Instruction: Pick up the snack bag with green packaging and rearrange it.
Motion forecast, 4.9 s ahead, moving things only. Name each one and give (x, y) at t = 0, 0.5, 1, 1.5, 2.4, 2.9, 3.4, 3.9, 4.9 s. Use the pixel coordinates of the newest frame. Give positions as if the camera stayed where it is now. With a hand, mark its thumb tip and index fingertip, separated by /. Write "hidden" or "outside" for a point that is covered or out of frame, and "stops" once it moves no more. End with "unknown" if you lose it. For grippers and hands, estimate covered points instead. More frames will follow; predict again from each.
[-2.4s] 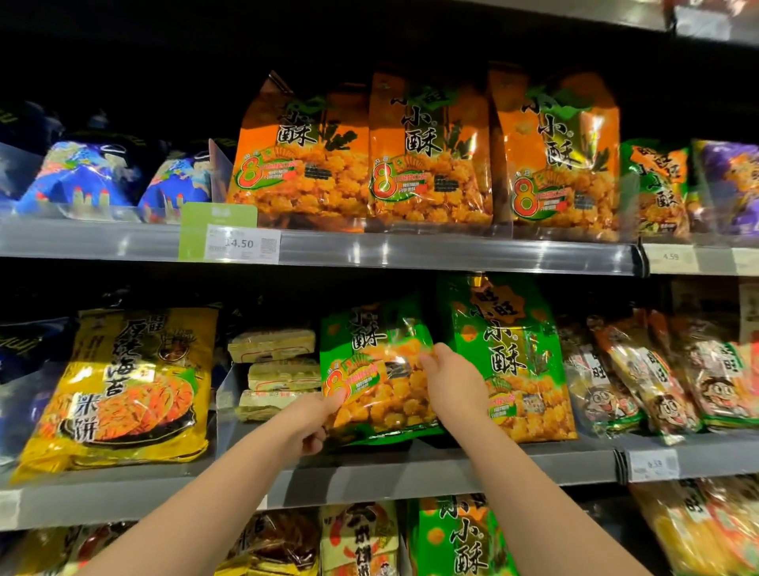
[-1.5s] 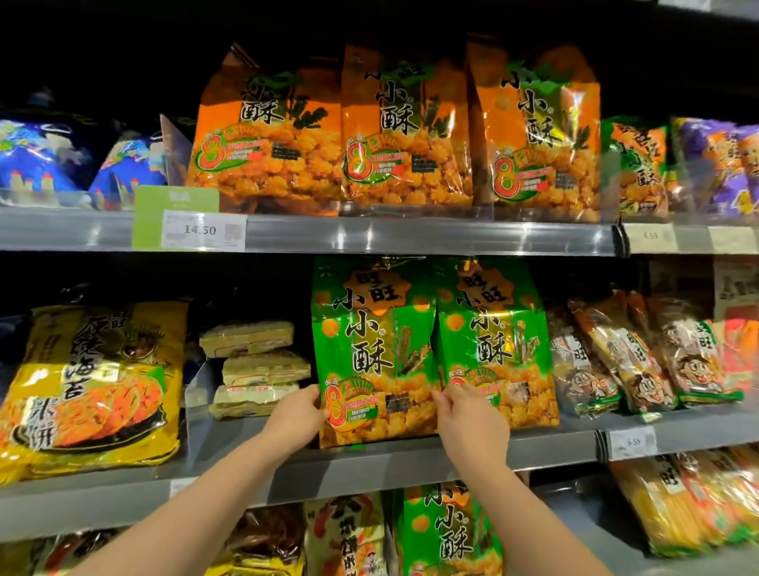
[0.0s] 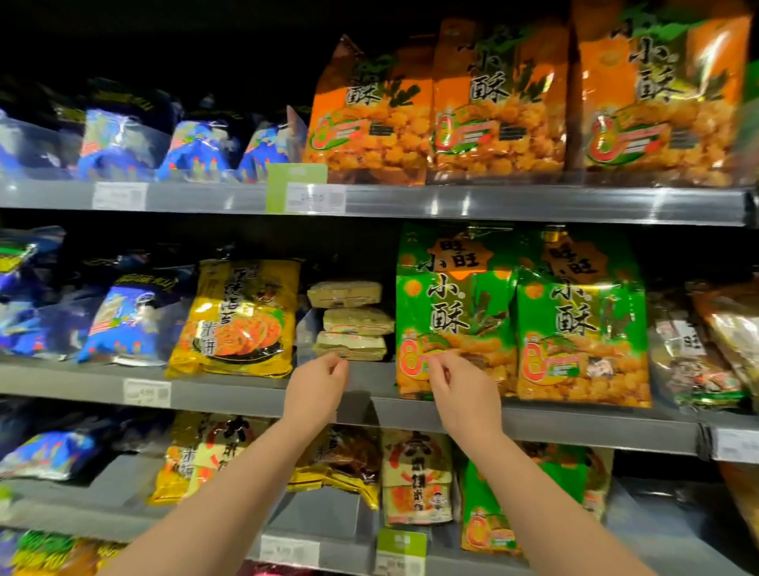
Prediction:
beige rice cracker pack: (345, 293) (345, 293) (345, 293) (345, 293) (352, 306) (354, 304) (358, 316) (353, 357) (410, 533)
left hand: (338, 361)/(340, 381) (297, 318)/(290, 343) (294, 323)/(284, 345) (287, 332)/(286, 356) (295, 341)/(299, 354) (284, 341)/(293, 353) (283, 321)/(294, 319) (313, 388)/(297, 346) outside/(386, 551)
right hand: (433, 355)/(432, 375) (328, 339)/(320, 332) (336, 353)/(325, 351) (341, 356)/(327, 363) (321, 294)/(309, 327) (326, 296)/(306, 320) (317, 331)/(298, 345) (334, 427)/(332, 446) outside

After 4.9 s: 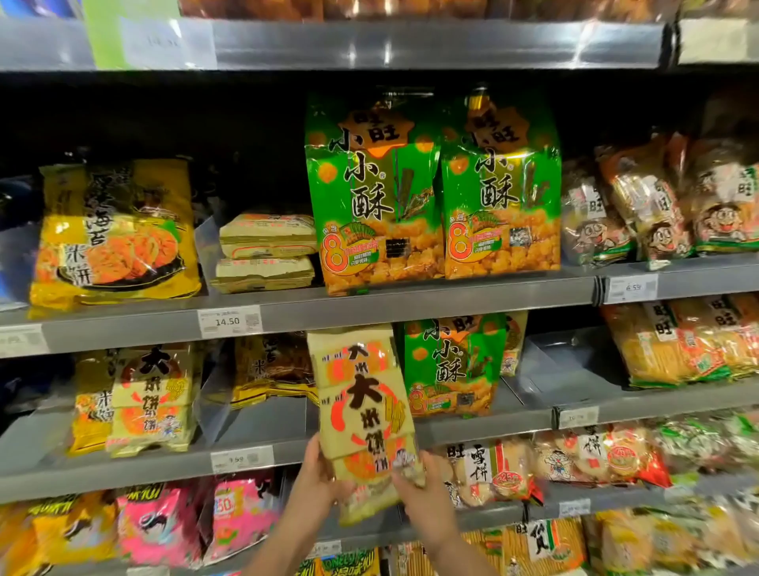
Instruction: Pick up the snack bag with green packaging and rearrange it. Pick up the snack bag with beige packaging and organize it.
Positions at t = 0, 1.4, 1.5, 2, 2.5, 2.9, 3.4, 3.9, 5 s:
beige rice cracker pack: (363, 416) (357, 367) (358, 367) (356, 372) (355, 370) (347, 374) stops
stack of beige rice cracker packs: (267, 252) (267, 252) (267, 252) (267, 252) (267, 252) (267, 252) (267, 252) (267, 252) (266, 273)
left hand: (358, 493)/(340, 433) (339, 407)/(337, 357) (337, 400)/(338, 361) (350, 411)/(343, 365) (359, 406)/(347, 371) (344, 379)/(349, 365) (230, 302)/(237, 299) (228, 286)/(236, 294) (204, 203)/(245, 255)
right hand: (387, 468)/(415, 448) (367, 432)/(370, 389) (367, 435)/(369, 396) (367, 415)/(364, 378) (370, 413)/(363, 388) (356, 380)/(344, 372) (272, 274)/(277, 267) (264, 275)/(253, 280) (267, 327)/(250, 347)

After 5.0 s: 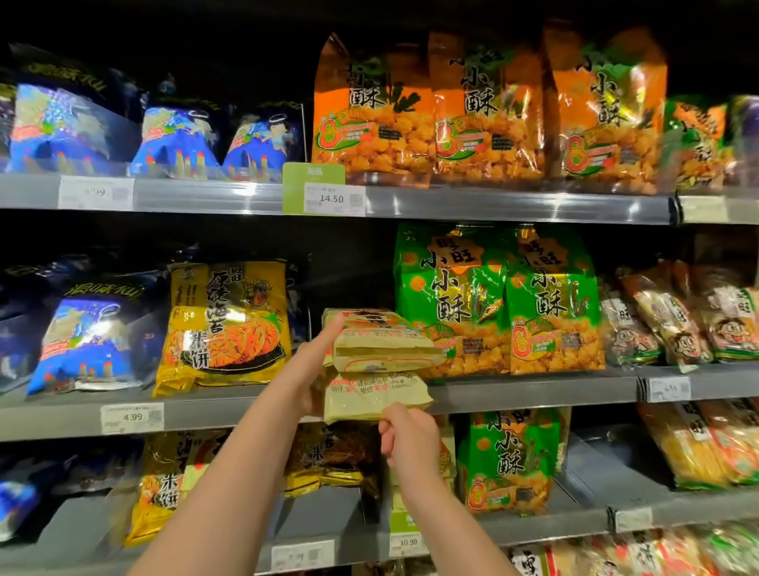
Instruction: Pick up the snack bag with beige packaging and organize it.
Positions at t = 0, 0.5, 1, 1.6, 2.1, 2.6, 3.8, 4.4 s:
stack of beige rice cracker packs: (377, 366) (398, 384) (436, 455) outside (342, 507) (337, 474) (336, 485) (336, 485)
left hand: (350, 310)/(352, 348) (390, 391)/(351, 371) (450, 502)/(375, 436) outside (332, 494)/(300, 474) (335, 460)/(300, 438) (451, 484)/(441, 465) (478, 475)/(454, 467)
right hand: (384, 416)/(380, 434) (416, 447)/(421, 482) (554, 479)/(494, 485) outside (354, 500)/(358, 479) (347, 445)/(368, 441) (471, 481)/(468, 477) (551, 475)/(548, 476)

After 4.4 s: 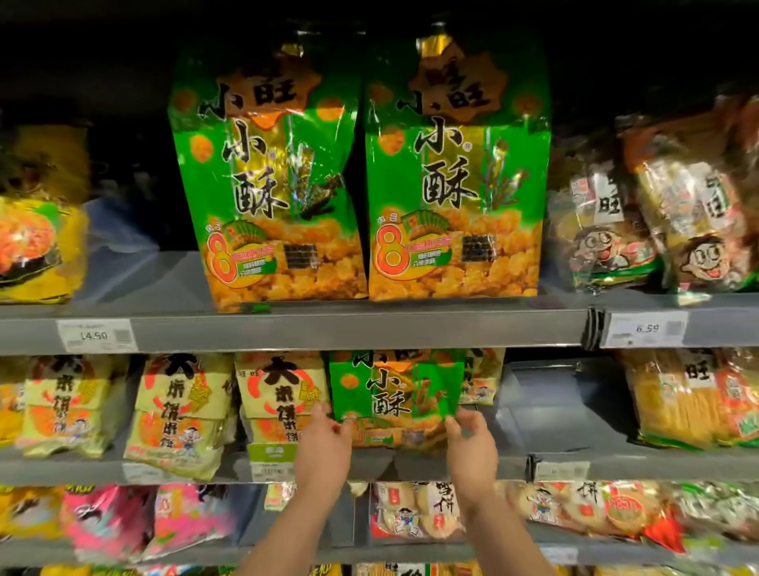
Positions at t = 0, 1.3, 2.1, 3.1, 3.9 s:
green snack bag: (395, 398) (348, 551) outside outside outside
left hand: (348, 415)/(327, 401) outside/(334, 552) outside outside outside
right hand: (451, 419)/(450, 419) outside (92, 374)/(132, 323) (204, 281)/(195, 271) (74, 326)/(159, 264)

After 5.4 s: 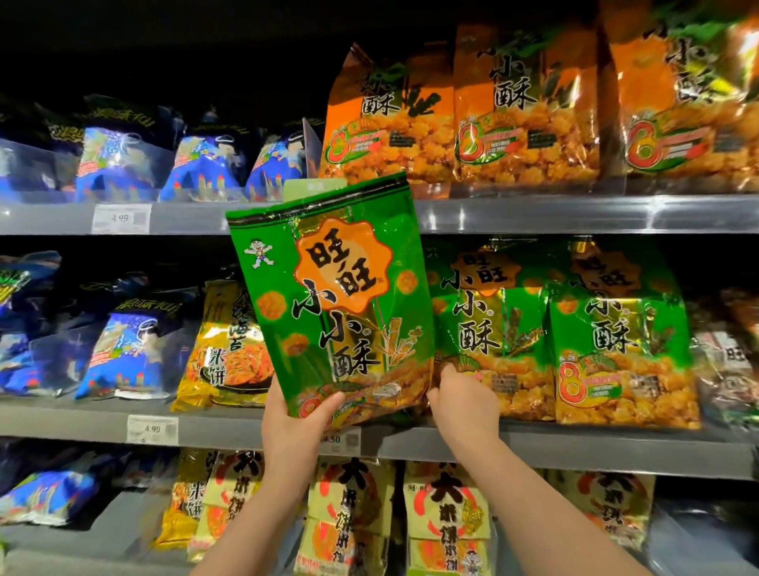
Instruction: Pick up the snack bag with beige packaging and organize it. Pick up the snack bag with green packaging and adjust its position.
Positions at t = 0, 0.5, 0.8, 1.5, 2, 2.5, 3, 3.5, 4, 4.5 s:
green snack bag: (336, 303) (330, 308) (356, 307) (369, 311) (363, 310) (364, 311) (365, 323) (366, 324) (364, 324) (360, 316)
left hand: (343, 393)/(309, 364) (340, 394)/(306, 369) (352, 393)/(325, 365) (358, 373)/(323, 351) (343, 373)/(318, 319) (383, 373)/(345, 306) (374, 358)/(352, 285) (308, 311)/(318, 314) (313, 319)/(324, 322) (308, 365)/(304, 354)
right hand: (437, 380)/(441, 380) (433, 378)/(434, 385) (446, 388)/(444, 387) (451, 386)/(448, 390) (447, 384)/(446, 384) (446, 384)/(445, 370) (440, 379)/(439, 363) (435, 391)/(440, 382) (433, 379)/(437, 368) (421, 411)/(426, 413)

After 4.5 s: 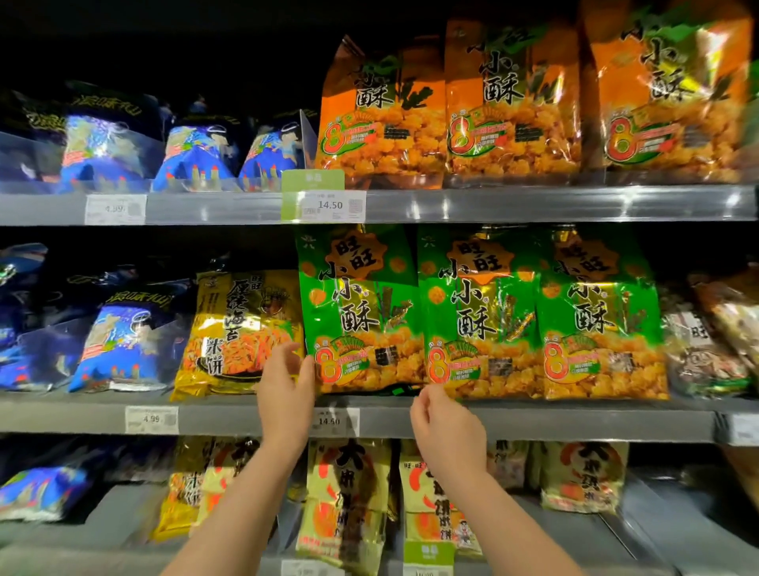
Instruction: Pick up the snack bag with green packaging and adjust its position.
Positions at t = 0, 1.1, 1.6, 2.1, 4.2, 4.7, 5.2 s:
stack of beige rice cracker packs: (345, 505) (345, 507) (352, 512) (467, 575) (660, 488) (618, 473) (611, 497)
left hand: (310, 353)/(305, 343) (340, 508)/(317, 495) (346, 513)/(327, 513) outside (644, 532)/(578, 468) (593, 465)/(586, 492) (575, 470)/(575, 496)
right hand: (419, 394)/(423, 397) (345, 505)/(389, 484) (353, 516)/(378, 495) outside outside/(601, 559) (619, 529)/(610, 491) (602, 541)/(596, 495)

